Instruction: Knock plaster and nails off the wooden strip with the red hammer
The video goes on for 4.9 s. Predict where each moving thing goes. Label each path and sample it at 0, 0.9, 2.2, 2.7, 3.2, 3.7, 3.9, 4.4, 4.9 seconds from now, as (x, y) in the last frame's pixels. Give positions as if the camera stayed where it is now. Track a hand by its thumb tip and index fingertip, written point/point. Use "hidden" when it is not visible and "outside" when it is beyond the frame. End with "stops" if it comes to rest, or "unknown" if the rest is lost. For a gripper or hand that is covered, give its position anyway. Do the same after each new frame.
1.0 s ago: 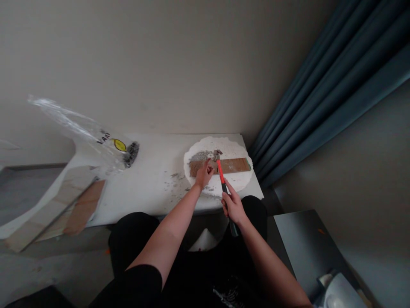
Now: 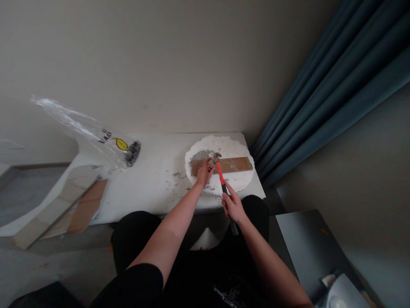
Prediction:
red and black claw hammer: (224, 187) (224, 189) (224, 187) (239, 189) stops
small metal nail: hidden hidden hidden hidden hidden (187, 189) (176, 180) (208, 163) (213, 166)
left hand: (212, 170)/(211, 160) (207, 168)/(208, 160) (171, 193)/(171, 190) (192, 191)/(192, 190) (191, 191)/(189, 191) (185, 189)/(185, 189) (177, 182)/(177, 179) (208, 165)/(209, 165) (212, 167)/(214, 165)
right hand: (221, 194)/(224, 181) (221, 195)/(223, 182) (221, 195)/(225, 181) (236, 195)/(239, 184) stops

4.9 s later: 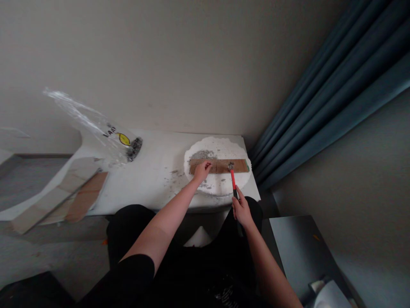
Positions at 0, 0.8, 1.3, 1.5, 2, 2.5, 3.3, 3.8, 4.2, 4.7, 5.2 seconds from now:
red and black claw hammer: (235, 191) (235, 191) (234, 190) (232, 188) (224, 185) (224, 186) (220, 186) (221, 187) (234, 187) (236, 191) (236, 191)
left hand: (210, 166)/(212, 165) (212, 167)/(213, 166) (212, 168)/(213, 164) (212, 168)/(212, 162) (212, 168)/(212, 162) (212, 169)/(211, 162) (210, 169)/(211, 162) (200, 164)/(202, 158) (183, 177)/(183, 175) (187, 189)/(186, 188) (183, 190)/(182, 191)
right hand: (231, 196)/(235, 186) (231, 197)/(235, 186) (231, 195)/(235, 185) (228, 195)/(231, 183) (222, 191)/(224, 178) (221, 191)/(223, 179) (218, 193)/(221, 181) (218, 194)/(221, 182) (229, 195)/(233, 183) stops

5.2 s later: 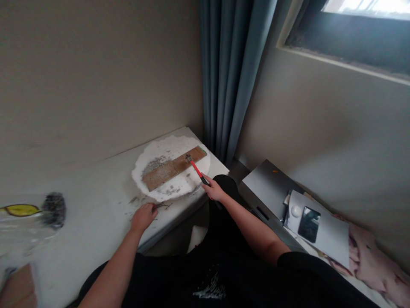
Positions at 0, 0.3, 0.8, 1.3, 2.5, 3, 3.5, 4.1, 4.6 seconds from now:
red and black claw hammer: (204, 179) (203, 180) (204, 179) (204, 179) (204, 179) (204, 178) (200, 179) (186, 181) (184, 183)
small metal nail: (158, 206) (136, 204) (156, 175) (170, 171) (172, 172) (172, 172) (172, 171) (172, 173) (170, 175)
left hand: (155, 211)/(155, 212) (137, 205)/(135, 202) (159, 177)/(157, 174) (170, 172)/(171, 171) (172, 171)/(173, 170) (172, 171)/(173, 170) (171, 172)/(171, 168) (172, 172)/(167, 167) (172, 172)/(167, 167)
right hand: (200, 186)/(199, 174) (200, 186)/(199, 176) (202, 186)/(202, 176) (202, 186)/(202, 174) (202, 186)/(202, 175) (201, 186)/(202, 175) (197, 185)/(197, 173) (184, 187)/(182, 173) (184, 189)/(182, 176)

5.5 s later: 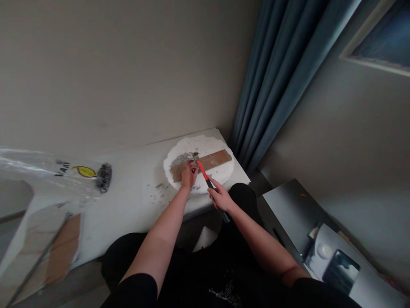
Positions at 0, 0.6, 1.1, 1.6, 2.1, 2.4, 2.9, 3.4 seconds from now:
red and black claw hammer: (209, 182) (209, 184) (212, 184) (209, 187) (209, 187) (210, 190) (205, 191) (205, 154)
left hand: (197, 169)/(194, 161) (198, 169)/(195, 162) (193, 171)/(193, 165) (192, 172)/(193, 166) (192, 172)/(194, 166) (193, 176)/(195, 170) (185, 177)/(185, 172) (190, 173)/(186, 170)
right hand: (209, 189)/(207, 175) (208, 190)/(207, 177) (210, 191)/(209, 177) (207, 194)/(207, 181) (208, 193)/(208, 180) (209, 196)/(208, 187) (200, 200)/(202, 190) (204, 164)/(204, 156)

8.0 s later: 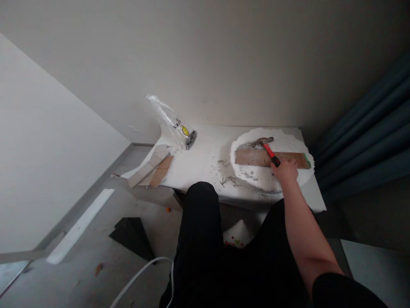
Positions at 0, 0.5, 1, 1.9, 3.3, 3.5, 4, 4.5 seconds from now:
right hand: (272, 164)/(280, 161) (272, 163)/(280, 160) (270, 159)/(270, 158) (266, 162)/(267, 156) (261, 162)/(262, 163) stops

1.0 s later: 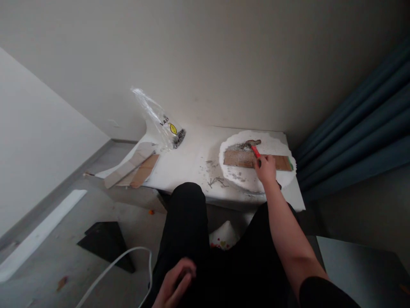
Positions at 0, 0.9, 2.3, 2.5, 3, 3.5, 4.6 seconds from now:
red and black claw hammer: (259, 159) (261, 160) (268, 160) stops
left hand: (205, 263)/(206, 265) (225, 152)/(225, 149) (221, 169)/(220, 166) stops
right hand: (258, 161)/(258, 160) (254, 164)/(255, 158) (250, 164)/(251, 164) (249, 164)/(251, 164) (250, 163)/(251, 164) (251, 163)/(250, 163) (253, 161)/(251, 162)

